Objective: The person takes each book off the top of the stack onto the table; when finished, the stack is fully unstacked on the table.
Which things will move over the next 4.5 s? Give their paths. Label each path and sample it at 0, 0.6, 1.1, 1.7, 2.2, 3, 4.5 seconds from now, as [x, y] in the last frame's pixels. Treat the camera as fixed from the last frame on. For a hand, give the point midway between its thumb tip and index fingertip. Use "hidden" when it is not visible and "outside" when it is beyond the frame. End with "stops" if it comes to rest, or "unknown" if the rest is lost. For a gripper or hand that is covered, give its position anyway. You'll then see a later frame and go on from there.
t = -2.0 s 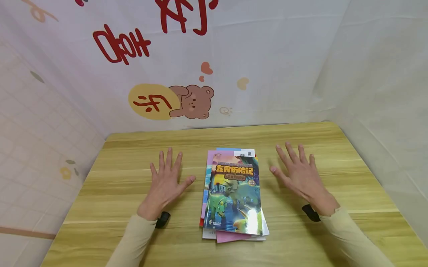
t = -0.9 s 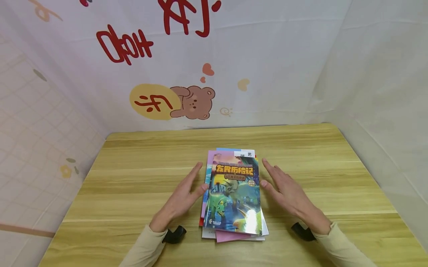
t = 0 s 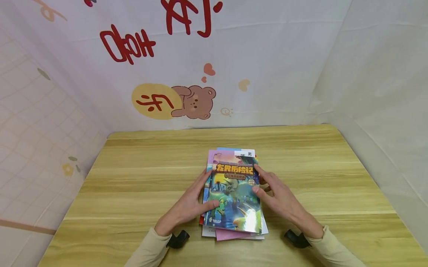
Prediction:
green dinosaur adventure book: [234, 192] [236, 191] [242, 191] [248, 190] [256, 187] [271, 176] [292, 151]
right hand: [255, 178] [252, 180] [256, 180] [264, 177] [273, 173] [292, 164] [314, 140]

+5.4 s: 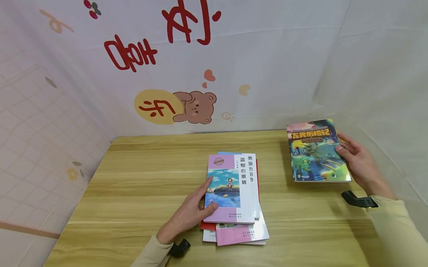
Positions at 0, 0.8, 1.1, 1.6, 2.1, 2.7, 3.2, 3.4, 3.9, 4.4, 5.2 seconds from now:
lilac book with whale cover: [229, 188] [229, 188] [229, 188] [229, 188] [229, 188] [229, 188] [229, 188] [229, 188] [229, 188] [233, 188] [242, 190]
right hand: [341, 139] [343, 143] [341, 146] [341, 148] [336, 147] [307, 156] [281, 166] [273, 171] [260, 179] [253, 182] [255, 183]

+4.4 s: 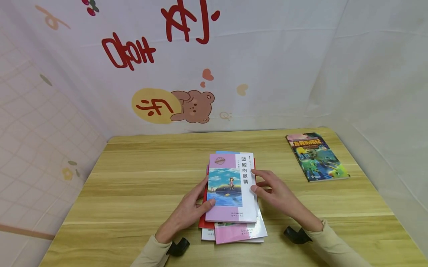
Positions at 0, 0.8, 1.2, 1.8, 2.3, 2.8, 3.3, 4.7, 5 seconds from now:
lilac book with whale cover: [231, 187] [241, 189] [247, 190] [259, 179] [265, 171] [274, 162] [279, 156] [275, 157] [275, 160]
right hand: [251, 181] [253, 181] [259, 179] [273, 168] [281, 159] [291, 151] [296, 146] [288, 146] [289, 150]

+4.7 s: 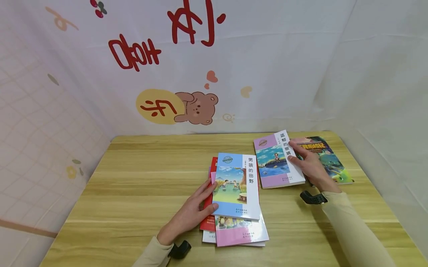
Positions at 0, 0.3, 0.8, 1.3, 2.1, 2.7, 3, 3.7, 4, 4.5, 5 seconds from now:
blue book with field cover: [237, 185] [237, 185] [237, 185] [236, 189] [231, 190] [223, 192] [219, 192] [210, 193] [204, 189] [170, 165] [147, 160]
right hand: [291, 148] [292, 152] [293, 159] [272, 174] [256, 186] [254, 186] [253, 185] [252, 186] stops

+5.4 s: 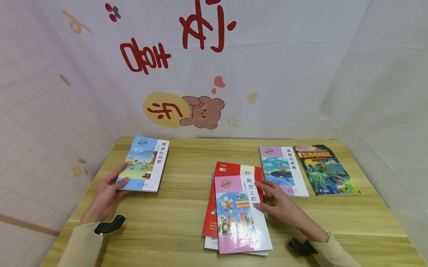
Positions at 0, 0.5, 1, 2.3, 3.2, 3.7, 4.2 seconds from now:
left hand: [124, 171] [123, 174] [124, 176] [176, 181] [212, 200] [218, 202] [219, 203]

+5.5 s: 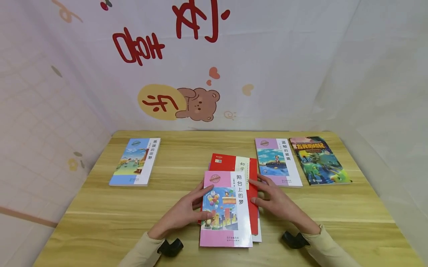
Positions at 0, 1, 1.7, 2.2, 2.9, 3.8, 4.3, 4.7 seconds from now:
pink book with balloon cover: [226, 208] [211, 208] [206, 195] [199, 183] [189, 169] [181, 160] [179, 158] [179, 157]
left hand: [213, 200] [200, 195] [193, 183] [182, 173] [171, 161] [164, 154] [164, 151] [167, 150]

